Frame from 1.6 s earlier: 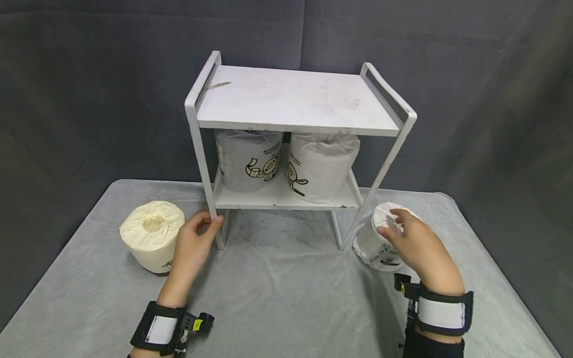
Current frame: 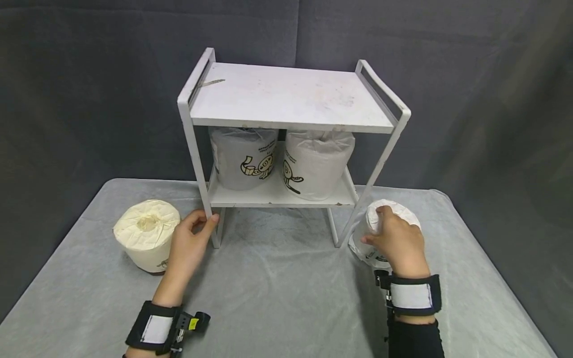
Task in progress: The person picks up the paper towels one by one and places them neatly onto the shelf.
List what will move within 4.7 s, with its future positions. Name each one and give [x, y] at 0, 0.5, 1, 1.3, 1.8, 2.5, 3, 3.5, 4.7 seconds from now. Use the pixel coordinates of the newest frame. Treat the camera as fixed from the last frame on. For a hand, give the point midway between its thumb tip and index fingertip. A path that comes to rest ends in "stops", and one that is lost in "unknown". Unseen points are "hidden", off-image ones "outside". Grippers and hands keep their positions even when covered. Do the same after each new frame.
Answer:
white wrapped paper roll: [383, 235] [385, 235] [385, 235] [384, 234] [387, 231] [395, 206] [419, 188] [428, 175] [462, 121]
right hand: [368, 223] [369, 222] [369, 224] [370, 221] [380, 215] [393, 198] [418, 184] [426, 176] [451, 125]

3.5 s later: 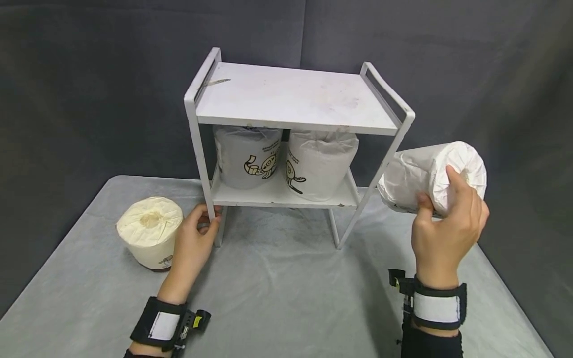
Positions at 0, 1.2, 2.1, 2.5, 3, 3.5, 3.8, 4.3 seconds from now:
white wrapped paper roll: [432, 177] [465, 124] [478, 101] [488, 80] [490, 64] [488, 50] [486, 40] [456, 29]
right hand: [428, 179] [454, 128] [462, 106] [471, 90] [466, 78] [470, 63] [470, 53] [446, 34]

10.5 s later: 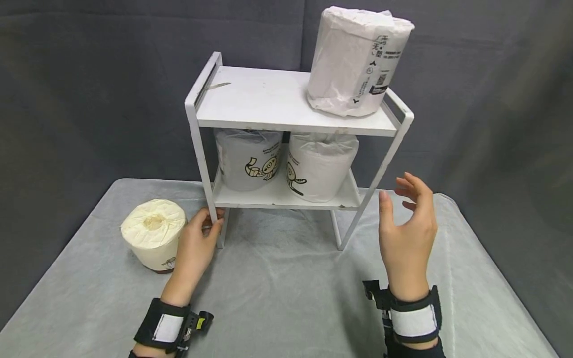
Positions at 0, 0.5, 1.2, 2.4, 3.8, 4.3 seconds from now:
left hand: [227, 215] [225, 213] [225, 212] [215, 215] [180, 226] [179, 232]
right hand: [390, 184] [376, 190] [362, 195] stops

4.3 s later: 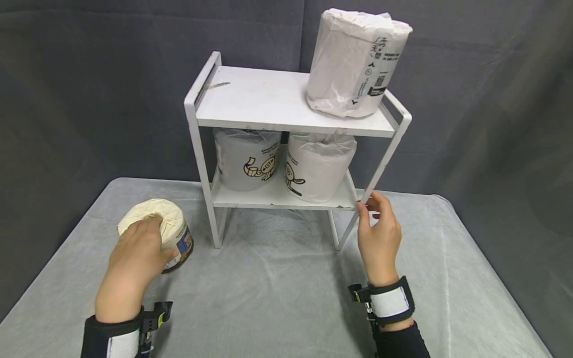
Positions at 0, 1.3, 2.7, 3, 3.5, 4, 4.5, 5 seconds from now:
cream wrapped paper roll with cartoon label: [157, 236] [158, 233] [152, 232] [147, 226] [141, 208] [135, 188] [127, 163] [113, 138]
left hand: [176, 232] [182, 230] [162, 234] [156, 230] [149, 219] [140, 204] [130, 180] [116, 154]

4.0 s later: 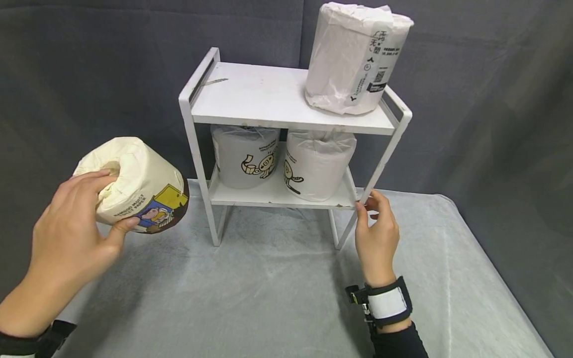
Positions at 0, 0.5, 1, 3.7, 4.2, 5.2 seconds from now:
cream wrapped paper roll with cartoon label: [132, 185] [122, 160] [108, 135] [162, 23] [197, 24] [257, 41]
left hand: [136, 201] [126, 177] [111, 151] [158, 20] [192, 25] [260, 50]

